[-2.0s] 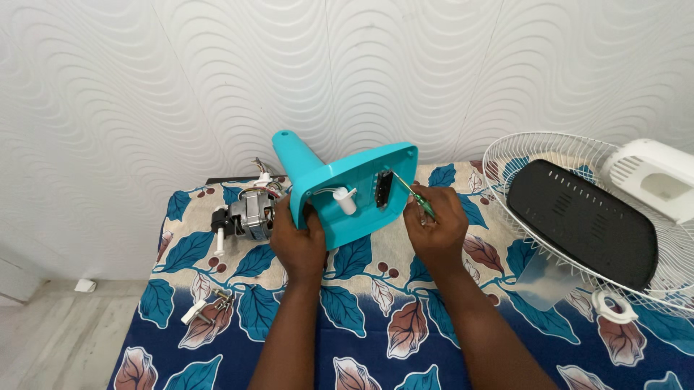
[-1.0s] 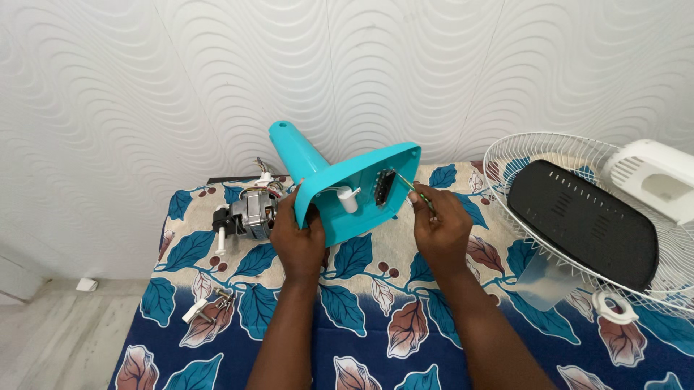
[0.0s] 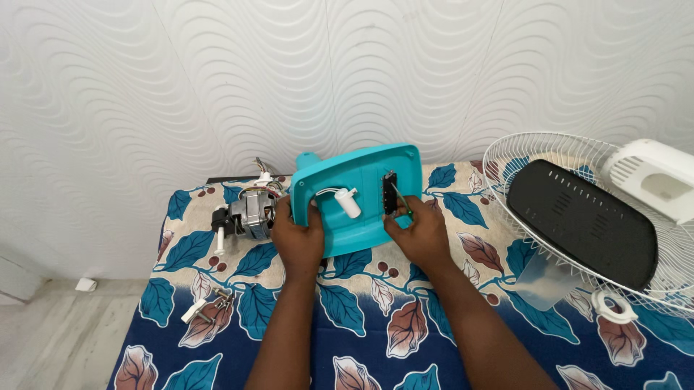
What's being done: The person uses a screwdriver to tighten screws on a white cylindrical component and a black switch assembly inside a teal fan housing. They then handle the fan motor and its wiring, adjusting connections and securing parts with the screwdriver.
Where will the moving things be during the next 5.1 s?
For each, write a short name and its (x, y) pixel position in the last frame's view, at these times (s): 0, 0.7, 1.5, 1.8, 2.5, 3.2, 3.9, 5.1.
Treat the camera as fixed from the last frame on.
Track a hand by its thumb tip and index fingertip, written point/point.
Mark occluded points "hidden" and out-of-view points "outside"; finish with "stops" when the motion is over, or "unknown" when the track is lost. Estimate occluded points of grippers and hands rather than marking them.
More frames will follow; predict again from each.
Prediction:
teal plastic fan housing: (357, 199) (357, 198) (358, 198) (358, 198) (359, 201) (370, 206) (370, 209) (375, 208)
green-handled screwdriver: (407, 206) (405, 215) (433, 197) (432, 197) (434, 197) (450, 198) (449, 203) (465, 239)
left hand: (314, 202)/(302, 196) (315, 203)/(303, 195) (317, 199)/(293, 190) (316, 199)/(296, 192) (315, 202)/(298, 192) (327, 201)/(311, 194) (305, 200)/(306, 193) (321, 204)/(315, 189)
right hand: (386, 219)/(393, 208) (388, 212)/(399, 204) (414, 198)/(429, 203) (412, 198)/(427, 204) (408, 200)/(426, 207) (425, 191)/(439, 201) (463, 188)/(446, 208) (450, 234)/(451, 218)

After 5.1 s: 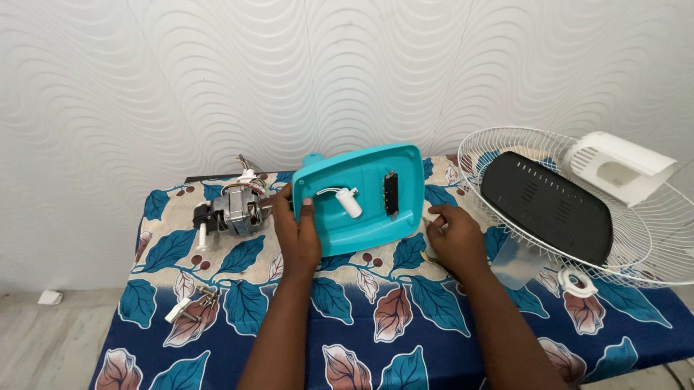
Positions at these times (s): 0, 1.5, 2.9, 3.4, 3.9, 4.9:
teal plastic fan housing: (359, 199) (371, 197) (391, 198) stops
green-handled screwdriver: (444, 227) hidden hidden (434, 252) stops
curved brass-colored link arm: (429, 258) (418, 258) (405, 267) (374, 260) (311, 238) hidden
left hand: (306, 199)/(299, 185) (288, 196)/(310, 192) (342, 211)/(331, 195) (319, 217)/(321, 218) (305, 224)/(314, 237) (184, 237)/(183, 233)
right hand: (430, 225)/(431, 209) (417, 268)/(419, 252) (406, 279)/(395, 258) (379, 262)/(373, 255) (307, 239)/(316, 231) (293, 244)/(291, 235)

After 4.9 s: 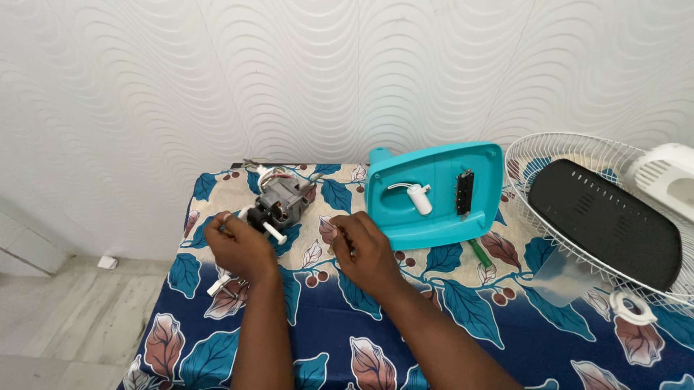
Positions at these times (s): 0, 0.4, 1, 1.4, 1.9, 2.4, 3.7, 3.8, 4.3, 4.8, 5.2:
metal fan motor with wires: (280, 202) (274, 200) (307, 197) (312, 203) (304, 201) (316, 202) stops
curved brass-colored link arm: hidden hidden hidden hidden (332, 228) (331, 220) (328, 226) (327, 227) (325, 217) (331, 209) (328, 210)
left hand: (232, 216)/(231, 213) (263, 202)/(240, 210) (320, 218)/(298, 182) (327, 220)/(302, 188) (323, 216)/(291, 187) (326, 218)/(308, 196) (304, 216)/(306, 196) (303, 216)/(304, 196) (301, 216)/(303, 193) (301, 213)/(302, 197) (300, 214)/(300, 198)
right hand: (335, 232)/(333, 223) (335, 232)/(333, 223) (336, 231)/(336, 220) (334, 231)/(340, 216) (327, 246)/(332, 224) (338, 228)/(335, 211) (327, 233)/(330, 227) (323, 239)/(329, 227) (316, 225)/(316, 208) (319, 211)/(317, 199) (315, 208)/(315, 201)

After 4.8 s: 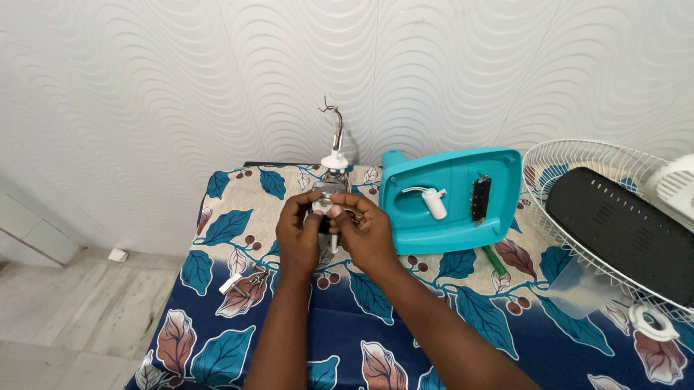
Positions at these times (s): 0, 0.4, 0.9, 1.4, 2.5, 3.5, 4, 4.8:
left hand: (316, 212)/(317, 196) (314, 213)/(315, 196) (316, 213)/(314, 197) (315, 213)/(315, 197) (317, 209)/(315, 200) (317, 210)/(313, 199) (333, 217)/(320, 198) (325, 231)/(311, 205)
right hand: (335, 211)/(332, 199) (330, 208)/(330, 200) (330, 208)/(331, 201) (329, 221)/(337, 198) (341, 214)/(341, 205) (324, 228)/(330, 197) (336, 229)/(326, 202) (333, 241)/(330, 210)

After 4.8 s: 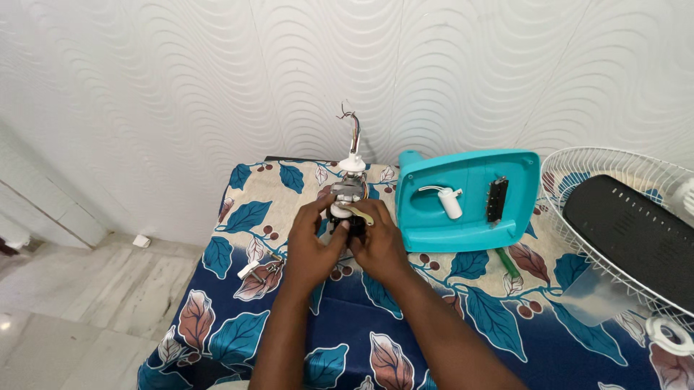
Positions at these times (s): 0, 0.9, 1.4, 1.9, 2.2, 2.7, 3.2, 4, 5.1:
small metal screw: hidden hidden (273, 266) (273, 246) (318, 196) (338, 201) stops
left hand: (344, 224)/(332, 199) (274, 278)/(274, 267) (276, 278)/(277, 267) (278, 251)/(273, 244) (319, 205)/(320, 193) (333, 199)/(336, 194) (330, 201)/(341, 194) (343, 199)/(341, 197) (342, 198)/(340, 198)

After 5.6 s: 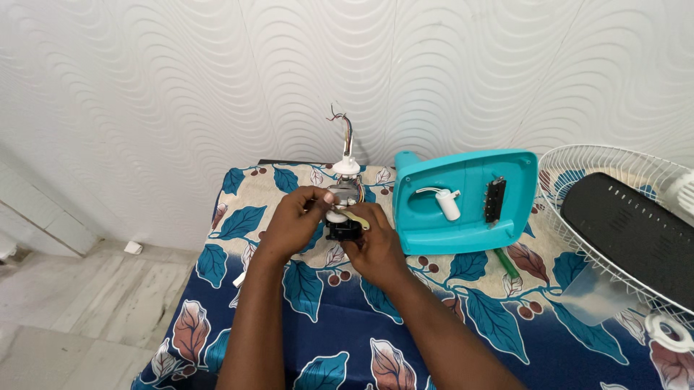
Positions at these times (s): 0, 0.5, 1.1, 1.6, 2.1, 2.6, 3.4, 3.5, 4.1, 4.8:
right hand: (344, 241)/(347, 209) (344, 239)/(347, 209) (344, 240)/(346, 209) (343, 239)/(347, 210) (346, 241)/(349, 210) (345, 241)/(348, 208) (346, 241)/(348, 211) (347, 240)/(348, 210) (346, 242)/(346, 206) (464, 251)/(472, 256)

